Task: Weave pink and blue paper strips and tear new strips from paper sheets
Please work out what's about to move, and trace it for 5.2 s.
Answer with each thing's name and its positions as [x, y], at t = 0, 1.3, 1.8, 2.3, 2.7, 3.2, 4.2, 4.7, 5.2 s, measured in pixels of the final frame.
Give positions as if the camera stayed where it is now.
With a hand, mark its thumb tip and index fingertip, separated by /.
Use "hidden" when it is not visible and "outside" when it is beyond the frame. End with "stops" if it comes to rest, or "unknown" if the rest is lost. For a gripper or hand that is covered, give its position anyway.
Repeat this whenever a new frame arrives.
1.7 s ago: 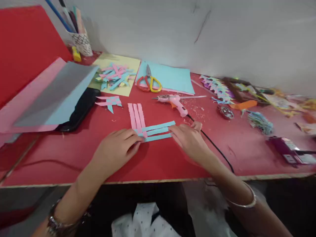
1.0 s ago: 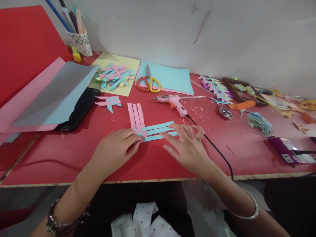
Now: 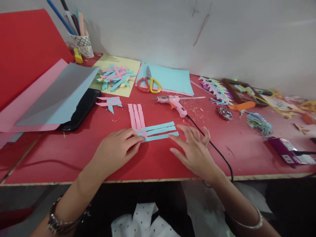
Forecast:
left hand: [137, 141]/[142, 141] [139, 140]/[137, 135] [140, 140]/[140, 132] [141, 141]/[141, 131] [140, 140]/[141, 131] [141, 140]/[141, 129] [141, 139]/[141, 130] [149, 135]/[147, 125] [143, 122]/[140, 137]
right hand: [171, 146]/[169, 137] [157, 133]/[155, 132] [151, 135]/[155, 134] [156, 133]/[157, 138] [157, 136]/[157, 132] [157, 130]/[157, 133] [160, 134]/[157, 136] [160, 120]/[154, 127] [183, 117]/[188, 107]

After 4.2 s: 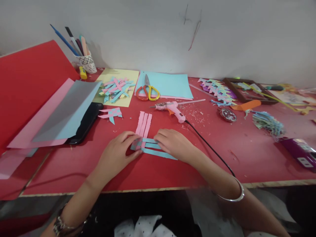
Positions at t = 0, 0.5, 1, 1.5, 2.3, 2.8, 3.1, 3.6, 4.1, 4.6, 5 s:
pink hot glue gun: [172, 108] [172, 108] [172, 108] [172, 107] [179, 135] [175, 138] [177, 138] [185, 138] [196, 137] [205, 136] [208, 136]
left hand: [141, 148]/[141, 139] [147, 144]/[146, 134] [141, 132]/[139, 146] [134, 132]/[128, 150] [133, 134]/[137, 145] stops
right hand: [159, 142]/[157, 144] [156, 130]/[153, 136] [182, 123]/[186, 113] [174, 118]/[177, 116] [174, 146]/[184, 137] [176, 148]/[181, 140] [180, 148]/[182, 140] [188, 147]/[190, 140] [198, 147]/[199, 140] [207, 147]/[208, 140] [210, 147]/[211, 140]

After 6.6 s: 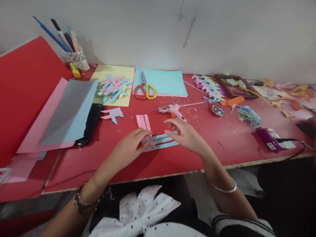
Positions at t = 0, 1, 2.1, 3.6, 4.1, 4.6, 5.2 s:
woven pink and blue paper strips: [153, 138] [151, 139] [153, 138] [147, 137] [150, 138] [150, 133] [149, 130]
pink hot glue gun: [174, 110] [174, 110] [174, 110] [189, 98] [191, 96] [190, 97] [192, 97]
left hand: [147, 141]/[151, 136] [142, 144]/[147, 141] [150, 149]/[149, 139] [141, 140]/[137, 132] [142, 139]/[147, 127] [148, 133]/[151, 127] [149, 126]/[144, 131]
right hand: [165, 130]/[163, 124] [161, 148]/[161, 137] [178, 141]/[178, 128] [190, 109]/[190, 109] [191, 109]/[193, 109] stops

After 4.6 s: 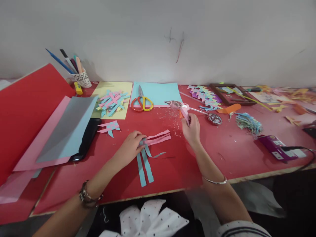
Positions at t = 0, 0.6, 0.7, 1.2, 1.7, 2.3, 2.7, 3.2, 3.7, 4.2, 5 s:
woven pink and blue paper strips: [146, 145] [142, 143] [143, 141] [142, 140] [148, 145] [148, 151] [146, 150] [155, 154] [154, 155] [146, 148] [143, 147]
left hand: [144, 145]/[147, 139] [141, 140]/[138, 144] [142, 137]/[139, 140] [140, 132]/[141, 131] [147, 153]/[150, 161] [156, 159]/[154, 164] [149, 149]/[147, 158] [161, 156]/[166, 157] [160, 149]/[162, 139] [143, 150]/[142, 134] [147, 142]/[149, 140]

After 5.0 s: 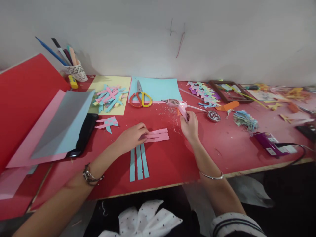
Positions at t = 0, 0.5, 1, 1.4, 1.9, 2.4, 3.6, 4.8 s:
pink hot glue gun: [181, 107] [182, 107] [182, 106] [167, 115] [160, 122] [156, 124] [164, 120] [176, 114]
left hand: [146, 138]/[147, 136] [144, 135]/[147, 132] [135, 129]/[138, 134] [123, 130]/[133, 135] [121, 131]/[130, 136] stops
right hand: [183, 117]/[184, 117] [183, 117]/[184, 116] [183, 116]/[185, 116] [165, 127]/[169, 117] [159, 132]/[163, 122] [159, 132]/[161, 124] [169, 127]/[168, 119] [175, 125]/[180, 115]

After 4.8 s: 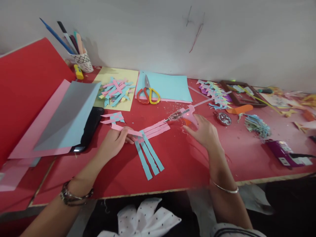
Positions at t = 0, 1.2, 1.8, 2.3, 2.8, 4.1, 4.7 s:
pink hot glue gun: [186, 114] [184, 115] [184, 113] [202, 106] [175, 116] [194, 114] [195, 115]
left hand: [129, 129]/[136, 134] [129, 129]/[136, 133] [129, 128]/[135, 133] [129, 128]/[135, 135] [129, 129]/[136, 135] [136, 132]/[140, 131] [138, 138]/[136, 127]
right hand: [184, 126]/[189, 116] [187, 125]/[188, 116] [185, 123]/[187, 114] [200, 118]/[206, 110] [177, 126]/[178, 117] [192, 119]/[193, 114] [167, 119]/[163, 115]

